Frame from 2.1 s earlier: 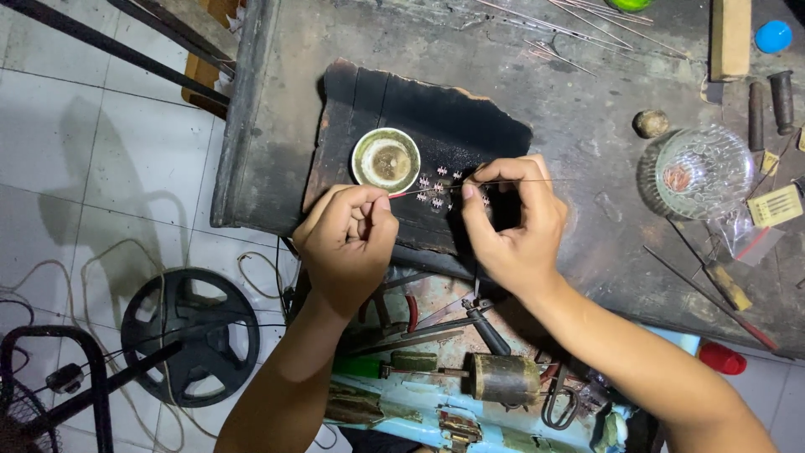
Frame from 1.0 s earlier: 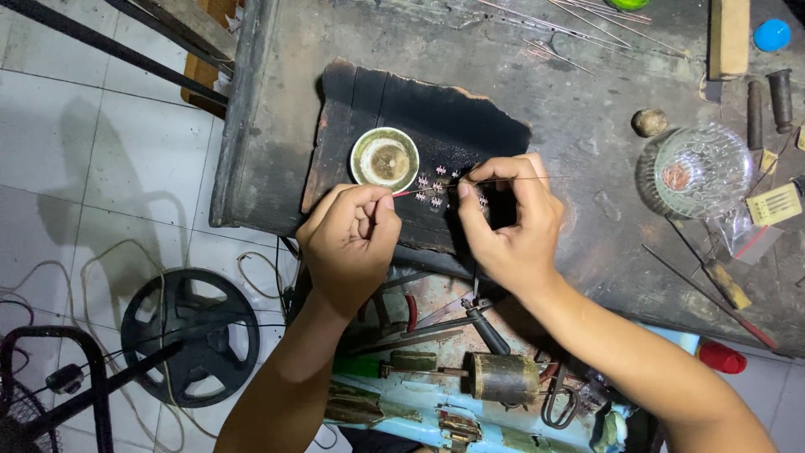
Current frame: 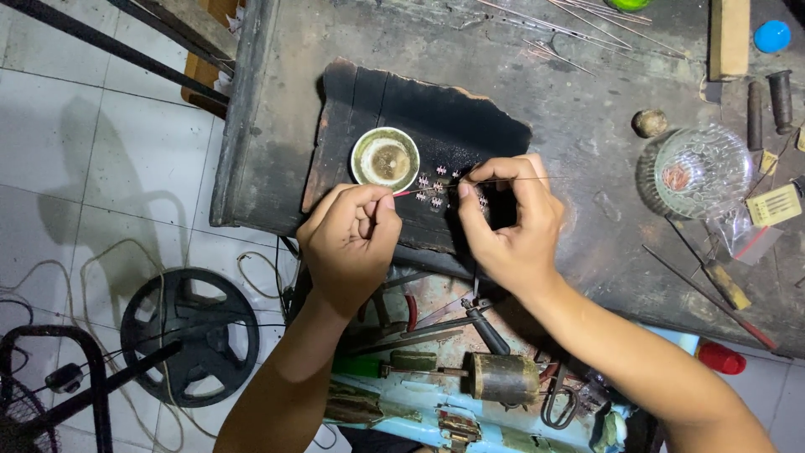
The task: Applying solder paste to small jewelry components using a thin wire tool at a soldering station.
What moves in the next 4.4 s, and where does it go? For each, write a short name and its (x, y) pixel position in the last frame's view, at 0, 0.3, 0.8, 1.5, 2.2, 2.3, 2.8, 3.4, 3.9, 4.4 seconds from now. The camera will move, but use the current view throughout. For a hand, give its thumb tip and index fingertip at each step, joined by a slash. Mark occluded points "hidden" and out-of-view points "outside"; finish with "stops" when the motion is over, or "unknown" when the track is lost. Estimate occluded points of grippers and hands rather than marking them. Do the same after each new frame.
thin red-handled pick: (406, 193) (406, 193) (397, 191) (370, 179) (401, 195) stops
left hand: (379, 196)/(388, 190) (379, 197)/(387, 191) (367, 196)/(377, 190) (344, 189)/(351, 185) (374, 199)/(383, 196) stops

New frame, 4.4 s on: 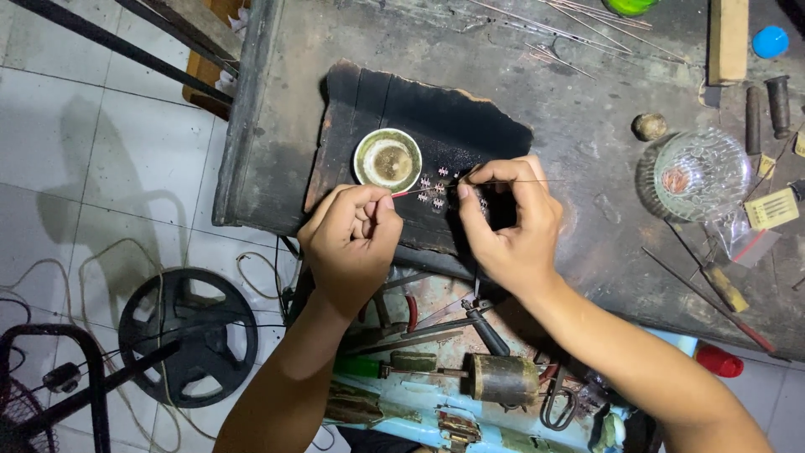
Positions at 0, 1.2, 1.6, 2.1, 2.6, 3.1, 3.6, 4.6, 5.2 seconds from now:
thin red-handled pick: (404, 194) (382, 193) (396, 194) (398, 193) (398, 192) (397, 193) (397, 193) (373, 179) (360, 184)
left hand: (377, 196)/(384, 192) (359, 196)/(366, 194) (371, 200)/(377, 200) (371, 199)/(379, 200) (372, 198)/(380, 199) (372, 199)/(380, 200) (375, 199)/(380, 201) (345, 189)/(352, 190) (337, 189)/(346, 190)

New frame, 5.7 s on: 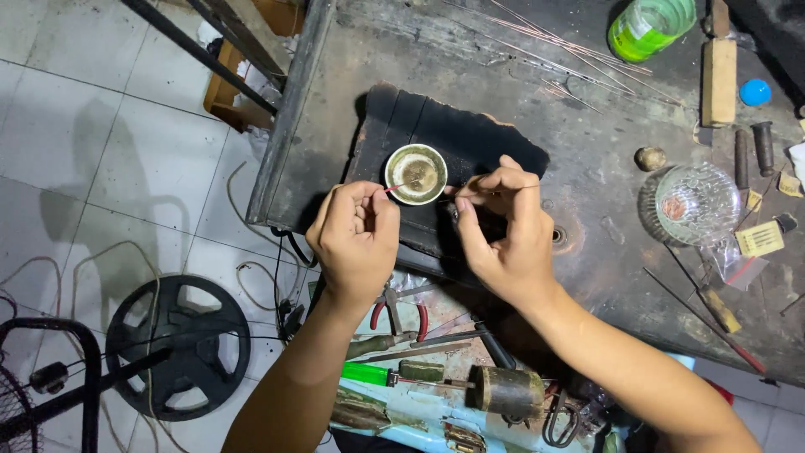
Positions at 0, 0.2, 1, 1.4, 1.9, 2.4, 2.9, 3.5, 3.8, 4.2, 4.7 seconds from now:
thin red-handled pick: (394, 187) (394, 188) (403, 187) (417, 202) (421, 202) (423, 202) (423, 201) (422, 201) (422, 200) (422, 200) (398, 191)
long thin wire: (508, 190) (501, 188) (529, 201) (525, 198) stops
left hand: (373, 190)/(378, 194) (373, 189)/(379, 194) (379, 192)/(388, 194) (392, 204)/(400, 203) (397, 206)/(405, 203) (399, 205)/(408, 204) (398, 204)/(407, 201) (399, 204)/(405, 203) (398, 204)/(407, 201) (398, 202)/(407, 201) (376, 195)/(381, 195)
right hand: (467, 200)/(485, 188) (459, 200)/(477, 188) (484, 202)/(508, 196) (481, 196)/(502, 196) (477, 195)/(497, 200) (476, 195)/(496, 200) (476, 195)/(495, 200) (475, 195)/(495, 198) (474, 194)/(494, 199) (475, 195)/(493, 198) (481, 194)/(502, 198)

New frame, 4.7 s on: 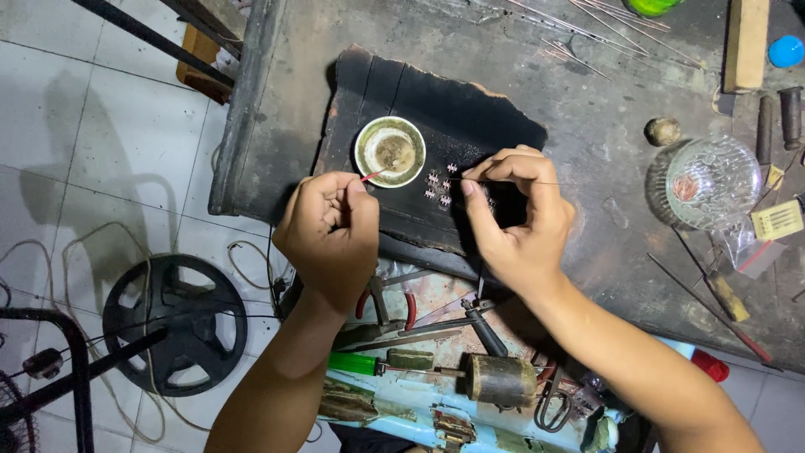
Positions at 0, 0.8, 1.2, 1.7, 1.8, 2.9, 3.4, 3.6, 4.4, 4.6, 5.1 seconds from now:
thin red-handled pick: (374, 175) (402, 185) (403, 185) (403, 184) (403, 185) (375, 173) (378, 171) (379, 171) (401, 183) stops
left hand: (348, 180)/(354, 181) (374, 190)/(383, 186) (376, 188)/(384, 184) (377, 188)/(384, 185) (376, 188)/(383, 184) (346, 182)/(354, 176) (348, 180)/(358, 178) (349, 180)/(359, 175) (375, 185)/(383, 181) stops

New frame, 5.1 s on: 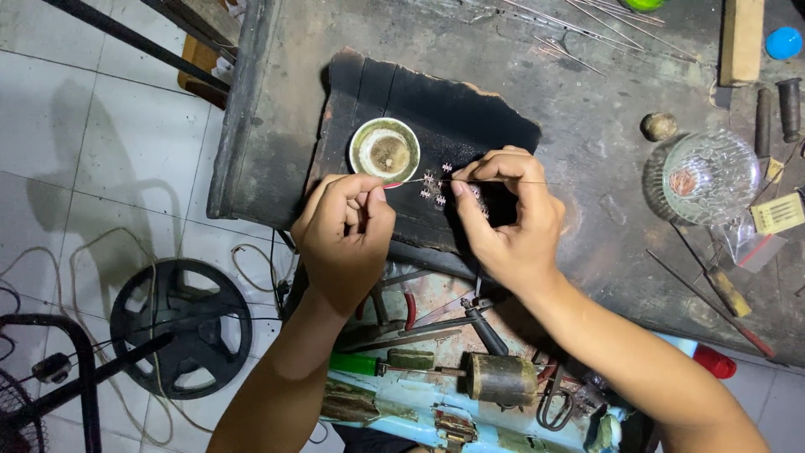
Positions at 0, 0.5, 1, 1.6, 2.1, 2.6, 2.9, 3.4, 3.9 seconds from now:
thin red-handled pick: (396, 184) (365, 171) (370, 169) (395, 180) (423, 181) stops
long thin wire: (507, 182) (517, 183) (528, 180) stops
left hand: (369, 188)/(377, 181) (338, 179)/(343, 173) (345, 177)/(350, 174) (368, 187)/(377, 181) (394, 185)/(403, 181) stops
right hand: (458, 176)/(479, 181) (477, 178)/(500, 180) (486, 174)/(511, 172) (494, 169)/(519, 168) (488, 168)/(512, 168) (486, 170)/(511, 169) (487, 167)/(510, 169) (485, 169)/(508, 170) (485, 174)/(509, 168)

